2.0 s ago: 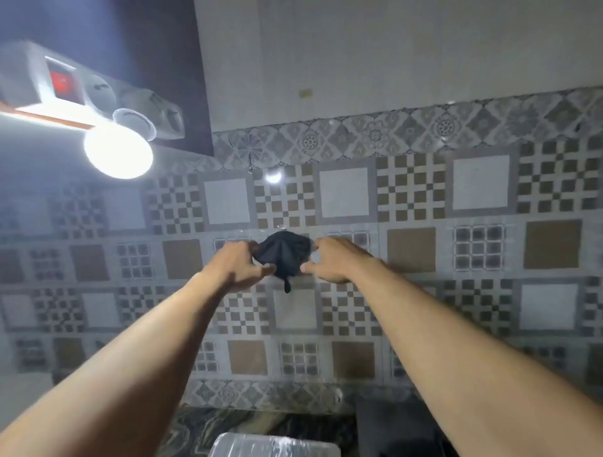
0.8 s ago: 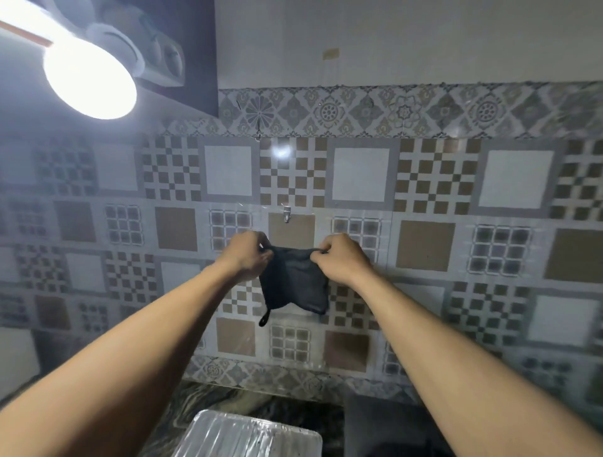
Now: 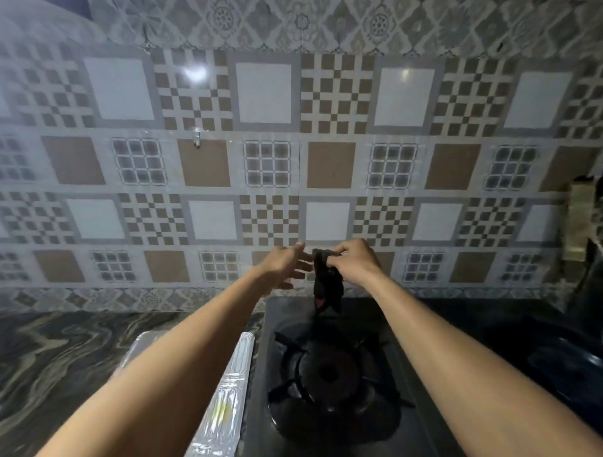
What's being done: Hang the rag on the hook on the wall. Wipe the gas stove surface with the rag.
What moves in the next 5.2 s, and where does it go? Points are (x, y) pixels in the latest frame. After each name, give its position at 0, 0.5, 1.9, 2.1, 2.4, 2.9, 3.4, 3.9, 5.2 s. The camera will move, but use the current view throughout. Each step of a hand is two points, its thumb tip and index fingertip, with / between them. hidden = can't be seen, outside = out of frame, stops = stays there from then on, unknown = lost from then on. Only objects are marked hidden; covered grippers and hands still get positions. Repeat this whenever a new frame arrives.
black cloth rag: (327, 283) (315, 312) (334, 310) (345, 311) (309, 309) (321, 310) (363, 312) (378, 310) (415, 335)
left hand: (302, 241)/(315, 264) (276, 313)/(270, 290) (277, 318)/(270, 293) (276, 318)/(270, 292) (284, 318)/(273, 293) (285, 317)/(271, 295) (338, 306)/(328, 292) (336, 306)/(335, 299) (363, 335)/(335, 302)
right hand: (328, 262)/(328, 264) (299, 301)/(301, 299) (337, 308)/(326, 290) (348, 308)/(340, 290) (309, 305)/(300, 290) (325, 308)/(311, 291) (367, 310)/(360, 293) (382, 310)/(375, 297) (418, 340)/(415, 325)

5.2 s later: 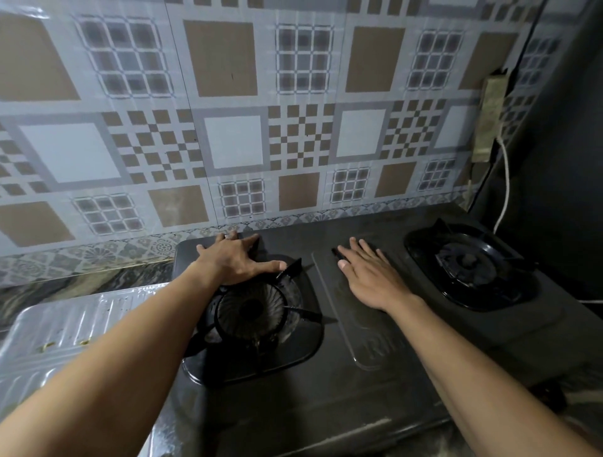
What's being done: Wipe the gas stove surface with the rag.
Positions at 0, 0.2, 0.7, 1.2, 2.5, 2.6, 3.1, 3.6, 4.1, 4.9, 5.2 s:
black cloth rag: (339, 254) (335, 260) (327, 284) (340, 246) (347, 241) (364, 233) (318, 247) (358, 247) (356, 285) (421, 314) (360, 361)
right hand: (342, 259)/(340, 244) (343, 267)/(338, 249) (335, 290)/(326, 266) (344, 252)/(345, 235) (352, 248)/(354, 237) (365, 241)/(369, 238) (325, 250)/(322, 239) (364, 251)/(362, 237) (364, 287)/(359, 267) (437, 317)/(426, 296) (376, 364)/(352, 338)

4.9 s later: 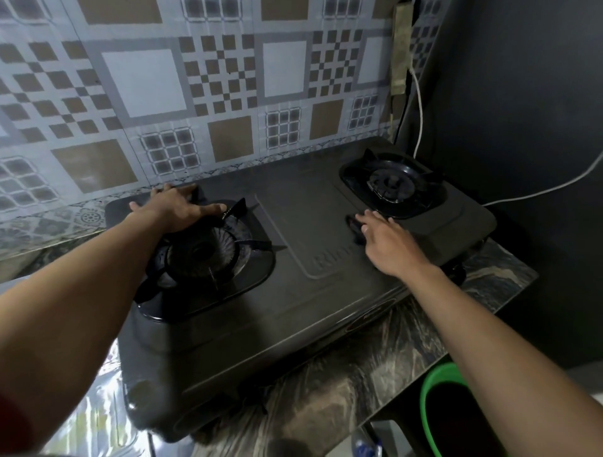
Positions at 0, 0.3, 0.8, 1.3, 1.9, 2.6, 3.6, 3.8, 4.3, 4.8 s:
black cloth rag: (357, 228) (310, 272) (378, 238) (317, 297) (337, 235) (334, 220) hidden hidden (340, 155) hidden
left hand: (226, 206)/(198, 189) (224, 206)/(197, 192) (225, 206)/(199, 199) (229, 207)/(203, 191) (232, 205)/(210, 204) (259, 170)/(244, 162) (292, 185)/(267, 167) stops
right hand: (369, 226)/(360, 213) (323, 271)/(302, 256) (392, 237)/(373, 222) (333, 286)/(299, 284) (351, 234)/(332, 215) (341, 226)/(336, 204) (297, 156)/(310, 144) (306, 147)/(324, 139) (328, 128)/(362, 130) (350, 130)/(384, 129)

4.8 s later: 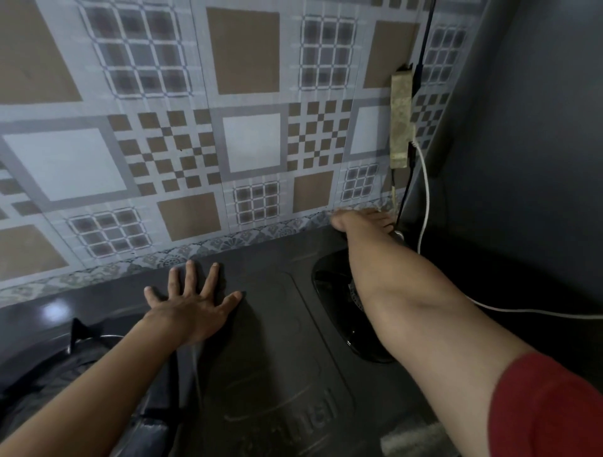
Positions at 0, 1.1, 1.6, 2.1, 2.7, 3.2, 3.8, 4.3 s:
black cloth rag: hidden (293, 267) (274, 291) (247, 325) (286, 373) (307, 392) (329, 416) hidden
left hand: (241, 294)/(218, 261) (210, 287)/(197, 264) (194, 297)/(189, 273) (194, 359)/(175, 310) (202, 384)/(194, 329) (203, 386)/(193, 328) (204, 384)/(195, 327) (204, 381)/(196, 328)
right hand: (336, 210)/(379, 209) (266, 240)/(281, 226) (232, 316)/(229, 286) (243, 341)/(249, 305) (285, 400)/(289, 351) (306, 420)/(312, 366) (334, 450)/(334, 388) (459, 361)/(463, 333)

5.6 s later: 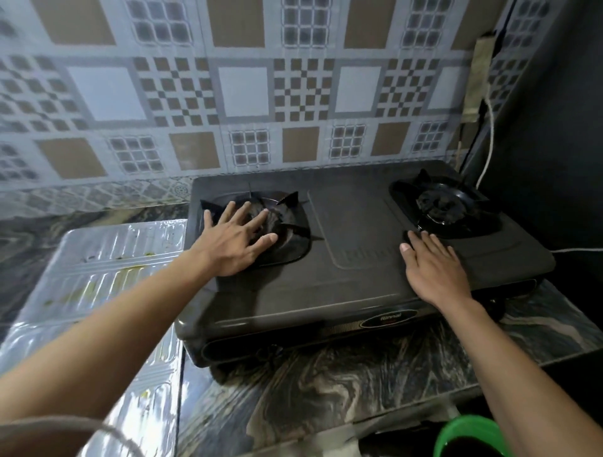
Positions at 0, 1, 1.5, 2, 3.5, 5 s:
black cloth rag: (411, 238) (280, 274) (295, 268) hidden (243, 287) (213, 323)
left hand: (274, 236)/(265, 207) (253, 250)/(235, 216) (244, 237)/(215, 195) (247, 241)/(217, 197) (251, 245)/(219, 198) (249, 238)/(216, 198)
right hand: (406, 245)/(412, 231) (273, 286)/(282, 261) (293, 278)/(299, 257) (234, 303)/(245, 276) (244, 298)/(244, 277) (224, 332)/(193, 308)

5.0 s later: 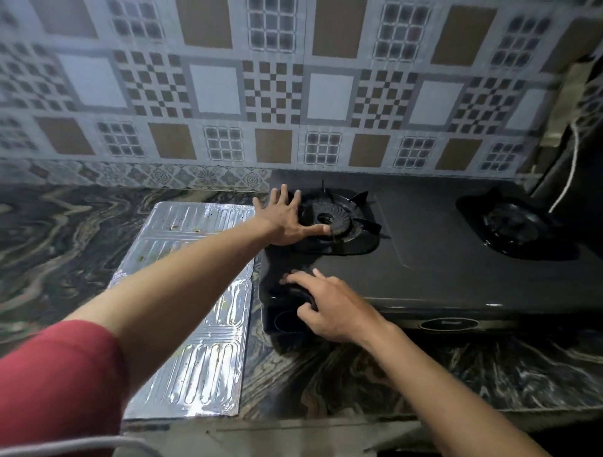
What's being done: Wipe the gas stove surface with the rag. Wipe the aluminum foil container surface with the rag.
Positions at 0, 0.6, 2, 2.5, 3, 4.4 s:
black cloth rag: (297, 292) (323, 253) (159, 184) (189, 213) (189, 224) (170, 227)
left hand: (329, 226)/(298, 188) (298, 242)/(303, 232) (147, 185)/(138, 187) (168, 203)/(167, 204) (158, 213)/(165, 205) (143, 237)/(157, 202)
right hand: (305, 302)/(280, 277) (337, 251)/(324, 221) (176, 154)/(174, 150) (207, 194)/(211, 189) (185, 208)/(209, 201) (155, 229)/(153, 221)

